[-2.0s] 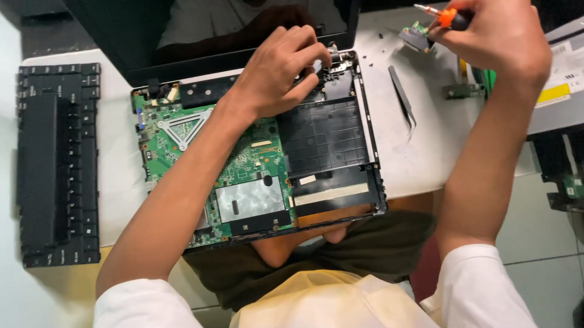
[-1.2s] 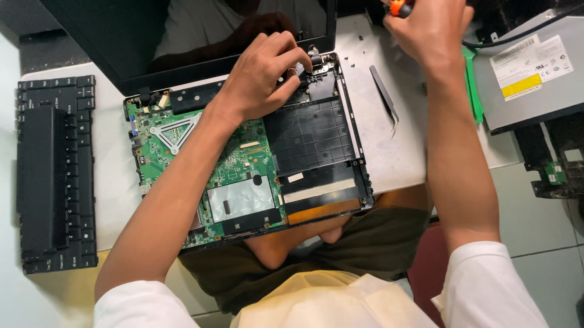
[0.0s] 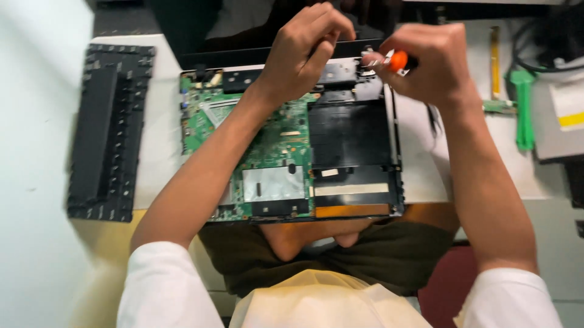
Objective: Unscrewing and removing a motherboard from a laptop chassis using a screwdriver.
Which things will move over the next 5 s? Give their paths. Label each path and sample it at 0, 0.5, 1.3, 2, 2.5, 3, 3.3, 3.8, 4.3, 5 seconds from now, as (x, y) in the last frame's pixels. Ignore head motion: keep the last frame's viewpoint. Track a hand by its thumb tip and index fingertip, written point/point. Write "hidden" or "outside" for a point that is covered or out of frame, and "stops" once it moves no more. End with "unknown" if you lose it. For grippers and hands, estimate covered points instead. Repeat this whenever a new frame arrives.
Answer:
orange and black screwdriver: (398, 61) (350, 89) (363, 60) (352, 116) (344, 159) (328, 193) (322, 206) (322, 208) (296, 224) (288, 226)
left hand: (333, 38)/(347, 43) (267, 28)/(280, 39) (204, 111)/(213, 103) (195, 122)/(205, 116) (262, 214)/(257, 171) (281, 230)/(288, 190) (282, 231)/(288, 191) (281, 230)/(286, 193) (275, 230)/(277, 230) (280, 227)/(272, 193)
right hand: (364, 55)/(385, 60) (327, 77)/(346, 81) (375, 74)/(363, 50) unknown

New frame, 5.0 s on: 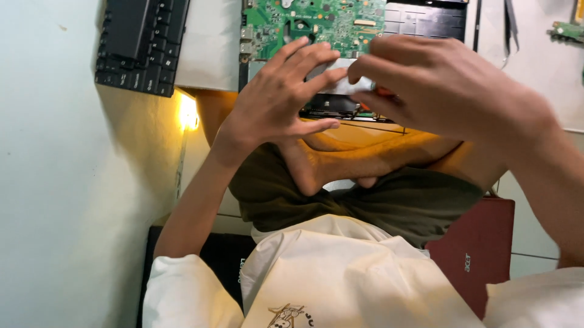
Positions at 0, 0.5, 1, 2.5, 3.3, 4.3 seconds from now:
orange and black screwdriver: (380, 94) (380, 92) (381, 91) (378, 82) (379, 79) (391, 83)
left hand: (340, 121)/(345, 76) (345, 121)/(345, 74) (347, 121)/(346, 75) (361, 117)/(353, 72) (358, 116)/(361, 92) (355, 117)/(356, 100)
right hand: (359, 98)/(359, 76) (363, 106)/(378, 78) (373, 102)/(374, 75) (363, 105)/(366, 65) (359, 94)/(372, 76) (370, 99)/(382, 72)

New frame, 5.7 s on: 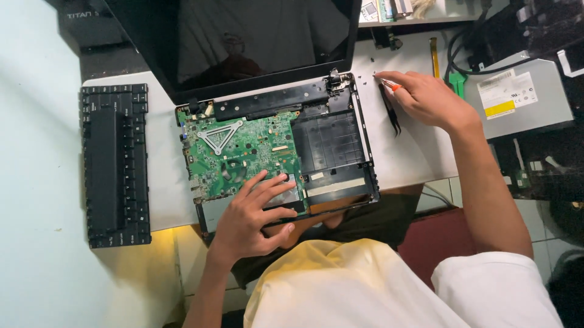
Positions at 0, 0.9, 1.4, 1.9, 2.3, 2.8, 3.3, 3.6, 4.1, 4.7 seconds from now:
orange and black screwdriver: (398, 89) (406, 112) (410, 114) (401, 117) stops
black curved tweezers: (390, 109) (390, 109) (390, 109) (390, 109) (376, 109) (336, 112) (299, 142) (237, 109) (228, 112) (225, 118)
left hand: (296, 226)/(297, 217) (197, 196)/(194, 184) (194, 181)/(193, 169) (222, 177)/(217, 168) (225, 177)/(220, 168) (219, 164)/(214, 159) (202, 143)/(189, 128) (208, 144)/(193, 120) stops
right hand: (403, 91)/(377, 78) (407, 108)/(403, 80) (400, 109)/(406, 82) (394, 109)/(401, 85) (375, 110)/(372, 103) (341, 118)/(328, 111) (287, 150)/(283, 136) (216, 115)/(218, 105) (207, 114)/(205, 108) (207, 117)/(201, 110)

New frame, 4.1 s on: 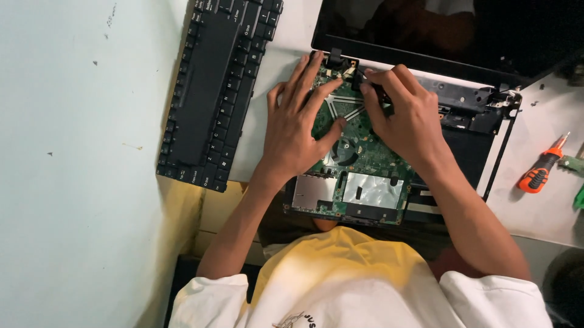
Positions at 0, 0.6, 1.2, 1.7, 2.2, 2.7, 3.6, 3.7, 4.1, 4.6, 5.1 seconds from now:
black curved tweezers: (376, 87) (368, 93) (368, 92) (373, 92) (371, 96) (376, 97) (365, 95) (365, 94) (363, 91) (379, 71) (387, 84)
right hand: (366, 86)/(365, 77) (361, 88)/(361, 77) (361, 89)/(360, 77) (363, 88)/(365, 77) (358, 89)/(361, 77) (362, 86)/(363, 80) (354, 92)/(359, 82) (355, 92)/(359, 82) (354, 90)/(358, 81) (380, 71)/(375, 80) (374, 74)/(370, 69)

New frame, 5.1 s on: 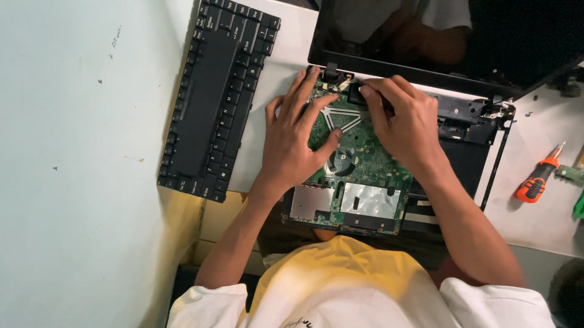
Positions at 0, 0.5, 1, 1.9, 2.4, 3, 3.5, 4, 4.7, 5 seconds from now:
black curved tweezers: (381, 98) (384, 99) (382, 101) (373, 104) (370, 94) (339, 79) (342, 77) (350, 79) (361, 69) (358, 89)
right hand: (368, 89)/(365, 83) (368, 88)/(364, 78) (367, 90)/(362, 77) (360, 93)/(357, 86) (355, 91)/(358, 78) (341, 81)/(363, 91) (340, 76)/(359, 93) (336, 87)/(344, 66) (353, 73)/(359, 58) (362, 88)/(369, 94)

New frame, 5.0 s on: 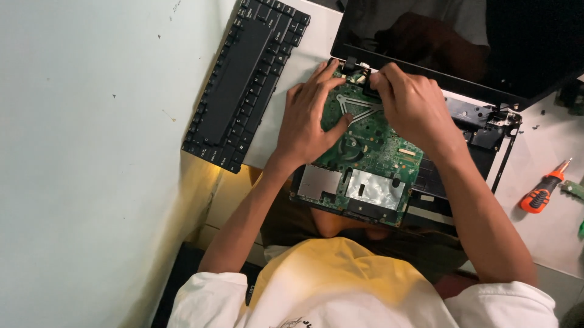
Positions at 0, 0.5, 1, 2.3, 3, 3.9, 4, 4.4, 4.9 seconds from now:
right hand: (376, 80)/(383, 89) (369, 88)/(378, 99) (365, 88)/(377, 107) (370, 86)/(377, 98) (362, 82)/(359, 72) (355, 78)/(359, 74) (354, 78)/(357, 73) (354, 75)/(356, 77) (355, 74)/(355, 82)

